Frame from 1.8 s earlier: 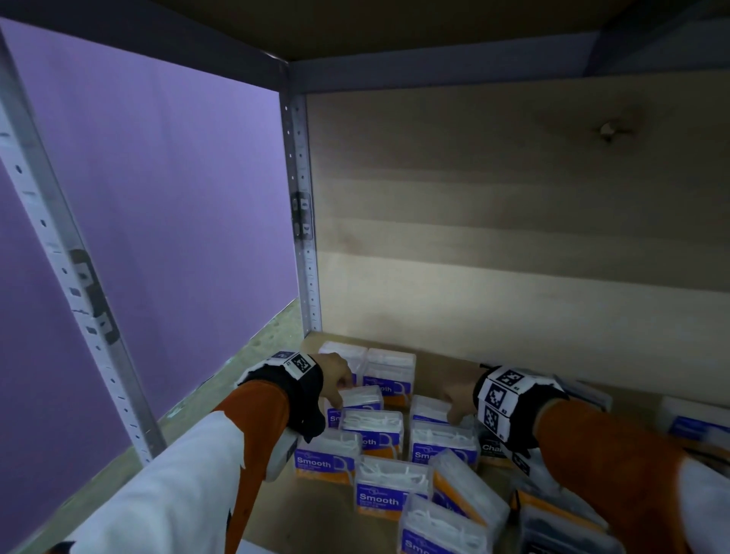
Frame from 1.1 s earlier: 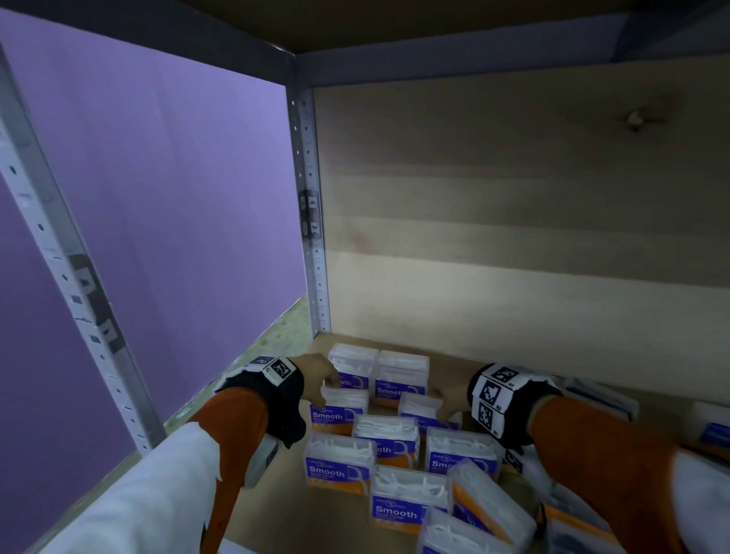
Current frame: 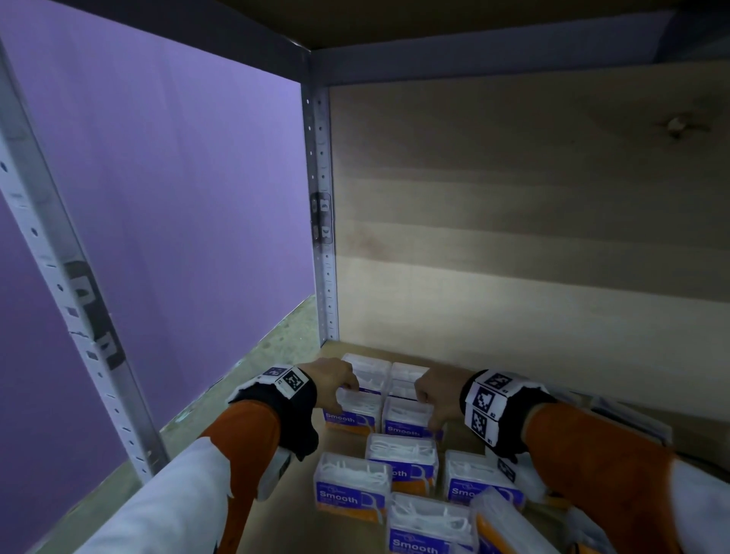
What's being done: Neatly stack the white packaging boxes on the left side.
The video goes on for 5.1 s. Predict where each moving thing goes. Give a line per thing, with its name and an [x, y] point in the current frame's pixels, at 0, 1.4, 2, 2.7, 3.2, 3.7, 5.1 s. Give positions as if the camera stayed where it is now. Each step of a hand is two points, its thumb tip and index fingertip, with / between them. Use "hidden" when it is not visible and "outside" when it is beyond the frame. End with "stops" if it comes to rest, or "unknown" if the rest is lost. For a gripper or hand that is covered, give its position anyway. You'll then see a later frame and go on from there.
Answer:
white Smooth floss box: [409, 418] [410, 418] [408, 421] [410, 400] stops
white Smooth floss box: [352, 487] [352, 487] [352, 487] [351, 488] [345, 476] [344, 439] [348, 433]
white Smooth floss box: [403, 461] [403, 461] [403, 461] [398, 459] [404, 451] stops
left hand: [343, 408]/[358, 385] [346, 400]/[360, 376] [345, 405]/[358, 396] [342, 483]/[361, 455] [334, 470]/[358, 440] [333, 436]/[352, 406] [350, 422]/[368, 387]
right hand: [425, 425]/[422, 407] [423, 422]/[416, 392] [411, 423]/[405, 408] [413, 462]/[416, 433] [417, 458]/[424, 428] [422, 449]/[437, 436] [429, 441]/[427, 422]

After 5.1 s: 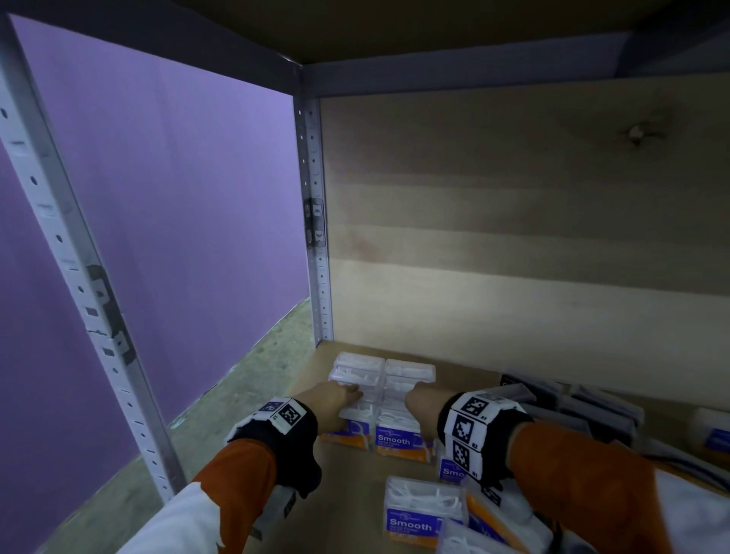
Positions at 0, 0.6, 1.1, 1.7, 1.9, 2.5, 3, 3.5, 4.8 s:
white Smooth floss box: [424, 511] [424, 511] [424, 511] [424, 511] [424, 511] [419, 514] [360, 481] [334, 455] [340, 445]
white Smooth floss box: [452, 465] [452, 465] [452, 465] [452, 465] [452, 465] [475, 471] [454, 474] [408, 473] [404, 463]
left hand: [349, 416]/[365, 383] [346, 416]/[363, 386] [347, 413]/[362, 387] [366, 438]/[381, 416] [389, 459]/[402, 441] [407, 507]/[415, 477] [345, 473]/[351, 457] [324, 447]/[334, 427] [327, 435]/[347, 418]
right hand: [425, 431]/[422, 414] [426, 430]/[427, 416] [423, 431]/[422, 413] [454, 429]/[452, 419] [478, 444]/[481, 446] [491, 462]/[485, 440] [473, 460]/[471, 442] [421, 462]/[419, 431] [416, 457]/[415, 427]

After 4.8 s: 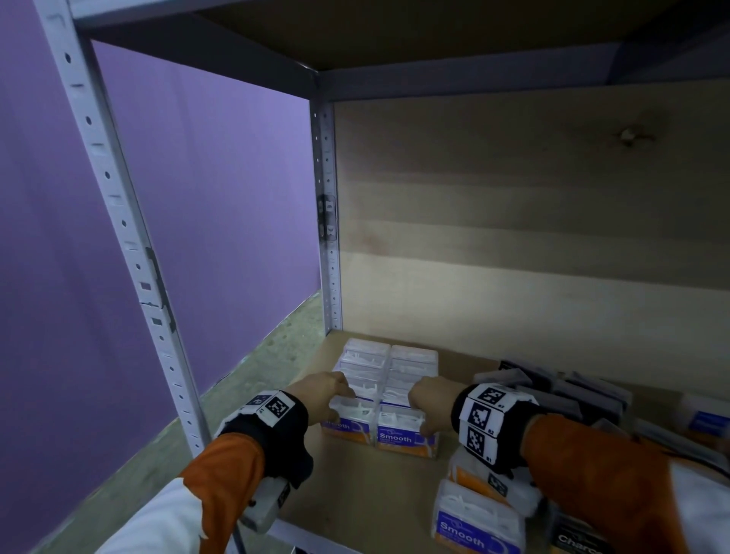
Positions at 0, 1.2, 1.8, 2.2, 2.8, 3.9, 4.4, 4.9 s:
white Smooth floss box: [478, 521] [478, 521] [478, 521] [466, 517] [398, 496] stops
white Smooth floss box: [487, 479] [487, 479] [490, 482] [490, 484] [483, 518] [477, 502] [484, 514] [487, 526]
left hand: [337, 410]/[355, 397] [347, 407]/[361, 386] [437, 485]/[442, 460] [439, 512]/[451, 476] [371, 499]/[380, 468] [390, 509]/[403, 469] stops
right hand: [419, 430]/[418, 405] [427, 423]/[425, 397] [479, 482]/[481, 445] [484, 487]/[485, 458] [465, 497]/[472, 476] [471, 502]/[477, 459] outside/[512, 515] [484, 531]/[493, 483]

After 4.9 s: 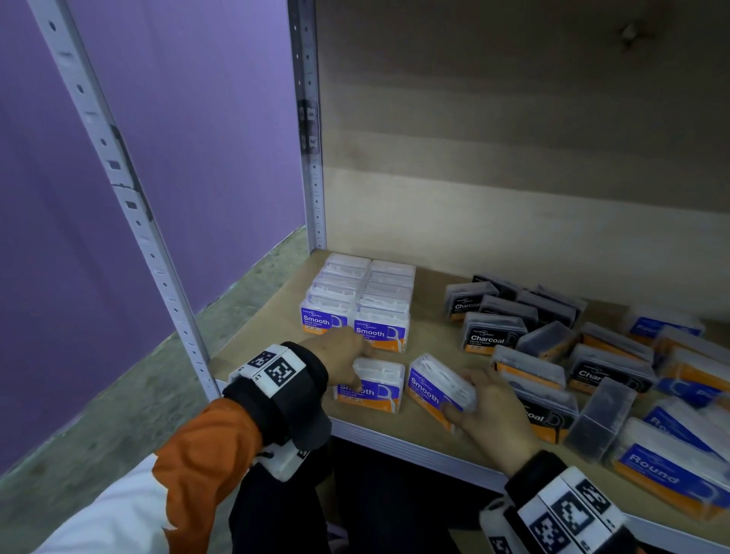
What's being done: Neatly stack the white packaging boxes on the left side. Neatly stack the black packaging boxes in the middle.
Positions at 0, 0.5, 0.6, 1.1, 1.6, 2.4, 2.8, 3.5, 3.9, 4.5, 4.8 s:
white Smooth floss box: [371, 385] [340, 366] [333, 359] [325, 340] stops
white Smooth floss box: [440, 391] [413, 374] [401, 366] [372, 345] [369, 344] stops
left hand: [361, 384]/[375, 358] [325, 364]/[340, 329] [317, 357]/[331, 325] [312, 338]/[328, 320] [306, 337]/[325, 316] [320, 331]/[334, 294] [318, 328]/[334, 293] [324, 338]/[336, 281] stops
right hand: [439, 399]/[452, 366] [421, 378]/[423, 357] [408, 371]/[408, 353] [382, 348]/[378, 326] [382, 345]/[374, 324] [388, 338]/[382, 318] [385, 338]/[379, 318] [374, 354]/[389, 297] stops

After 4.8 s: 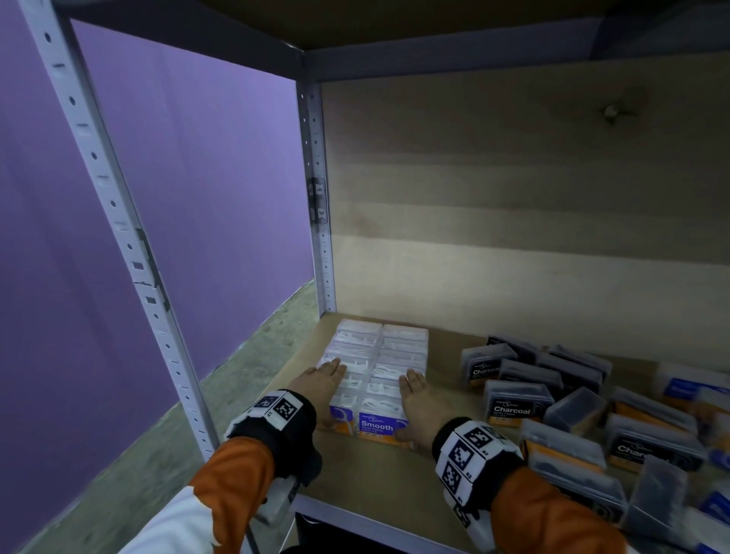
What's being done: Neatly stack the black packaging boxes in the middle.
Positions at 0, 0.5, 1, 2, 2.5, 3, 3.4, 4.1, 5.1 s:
white Smooth floss box: [341, 411] [318, 398] stops
left hand: [339, 418]/[345, 354] [390, 418]/[405, 379] [511, 459]/[522, 422] [553, 467]/[552, 436] [556, 466]/[556, 436] [555, 467]/[556, 436] [554, 466]/[554, 438] [554, 452]/[542, 446] [482, 359]/[476, 359]
right hand: [389, 428]/[402, 366] [442, 434]/[443, 377] [584, 496]/[580, 428] [611, 515]/[605, 446] [612, 518]/[607, 447] [614, 520]/[608, 450] [611, 521]/[605, 450] [641, 460]/[619, 435] [599, 356]/[608, 361]

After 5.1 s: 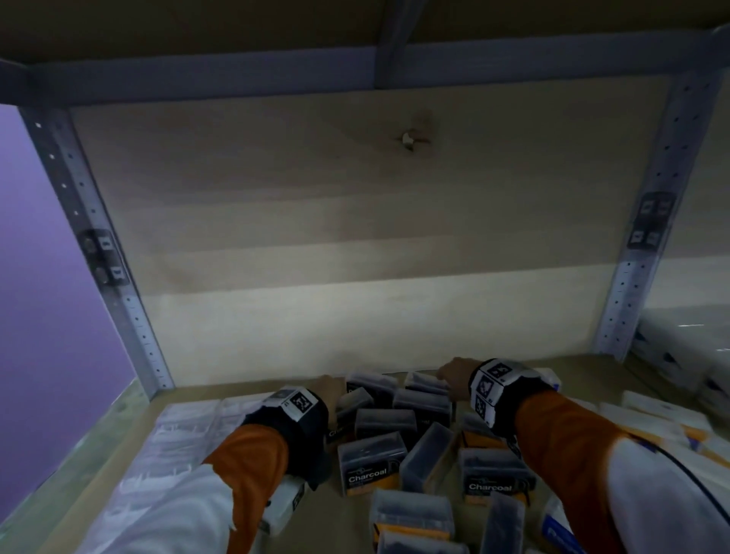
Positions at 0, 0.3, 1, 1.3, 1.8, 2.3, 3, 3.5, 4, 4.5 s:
black Charcoal floss box: [350, 410] [343, 424] [327, 456] stops
black Charcoal floss box: [372, 387] [372, 387] [372, 387] [372, 387] [371, 393] [370, 394] [359, 405] stops
black Charcoal floss box: [428, 384] [429, 386] [433, 390] [434, 393] [431, 395] [428, 392] [411, 394] stops

